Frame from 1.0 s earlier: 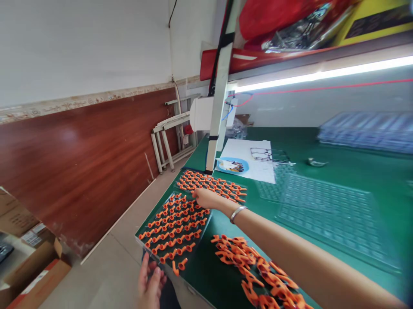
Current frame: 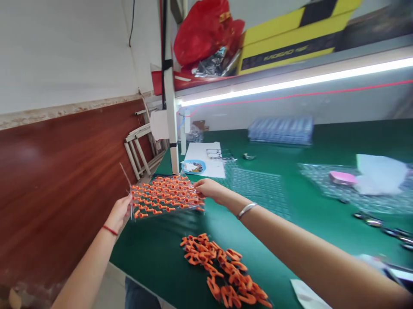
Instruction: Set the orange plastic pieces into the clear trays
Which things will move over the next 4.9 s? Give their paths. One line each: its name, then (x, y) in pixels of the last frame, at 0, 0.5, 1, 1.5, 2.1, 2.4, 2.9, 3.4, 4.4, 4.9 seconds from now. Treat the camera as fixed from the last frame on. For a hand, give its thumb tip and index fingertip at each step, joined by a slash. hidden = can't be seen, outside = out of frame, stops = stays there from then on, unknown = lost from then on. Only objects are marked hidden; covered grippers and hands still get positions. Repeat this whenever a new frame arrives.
clear tray filled with orange pieces: (166, 199) (176, 191) (175, 189) (178, 187) stops
clear plastic tray: (258, 191) (258, 191) (260, 191) (253, 191) (143, 243) (150, 240) (153, 250) (156, 244) (162, 236) (162, 236)
orange plastic piece: hidden hidden hidden hidden outside outside (179, 214) (180, 210) stops
left hand: (133, 195)/(134, 197) (156, 173)/(154, 174) (155, 171)/(151, 170) (227, 182)/(221, 176) (119, 247)/(120, 230) (136, 250)/(135, 233) (149, 278)/(148, 248) (150, 265)/(151, 245) outside/(268, 299) outside
right hand: (186, 188)/(188, 187) (197, 192)/(198, 192) (217, 198)/(219, 193) (218, 206)/(219, 201) outside outside (175, 219)/(174, 213) (212, 218)/(207, 216) (404, 305)/outside outside

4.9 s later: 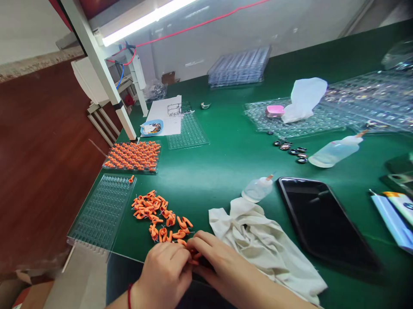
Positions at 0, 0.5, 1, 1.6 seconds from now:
orange plastic piece: hidden (177, 262) (168, 251) (183, 266)
orange plastic piece: (180, 233) (180, 233) (188, 231) (197, 223)
left hand: (186, 260)/(195, 266) (170, 259)/(176, 262) (162, 251)/(167, 253) (179, 266)/(186, 266)
right hand: (200, 260)/(189, 261) (196, 238)/(180, 233) (196, 235)/(191, 237) (202, 224)/(194, 226)

